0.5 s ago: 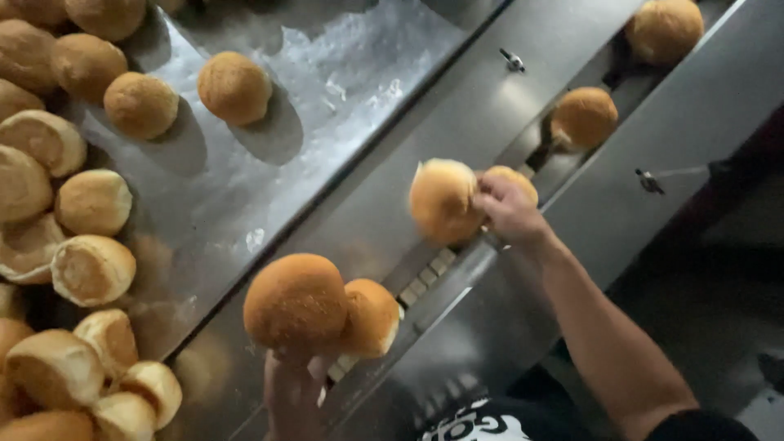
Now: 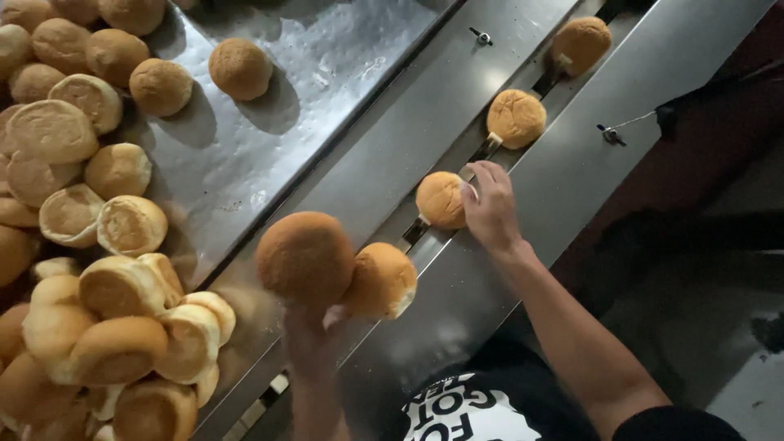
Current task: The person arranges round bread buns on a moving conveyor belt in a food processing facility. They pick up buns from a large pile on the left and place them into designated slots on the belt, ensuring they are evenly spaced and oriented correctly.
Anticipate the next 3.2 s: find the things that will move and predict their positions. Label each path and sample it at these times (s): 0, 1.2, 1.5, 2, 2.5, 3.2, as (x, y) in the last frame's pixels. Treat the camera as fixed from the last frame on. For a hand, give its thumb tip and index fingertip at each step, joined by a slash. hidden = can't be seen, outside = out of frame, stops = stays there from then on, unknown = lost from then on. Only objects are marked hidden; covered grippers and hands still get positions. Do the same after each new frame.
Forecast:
large golden round bun: (305, 257) (515, 192) (481, 192) (424, 202) (235, 389) (235, 389)
golden round bun: (381, 281) (474, 176) (504, 129) stops
golden round bun: (442, 200) (578, 64) (578, 64) (578, 64) hidden hidden
golden round bun: hidden hidden hidden hidden (192, 363) (259, 395)
pale-bottomed round bun: (209, 316) (209, 316) (209, 316) (209, 316) (209, 316) (264, 323)
left hand: (334, 306)/(292, 286) (421, 260)/(409, 236) (410, 231)/(398, 233) (284, 285)/(254, 274) (222, 350)/(204, 338) (246, 405)/(235, 386)
right hand: (456, 189)/(460, 168) (484, 179)/(465, 164) (465, 193)/(462, 164) (447, 223)/(446, 184) (286, 327)/(268, 293) (285, 341)/(251, 296)

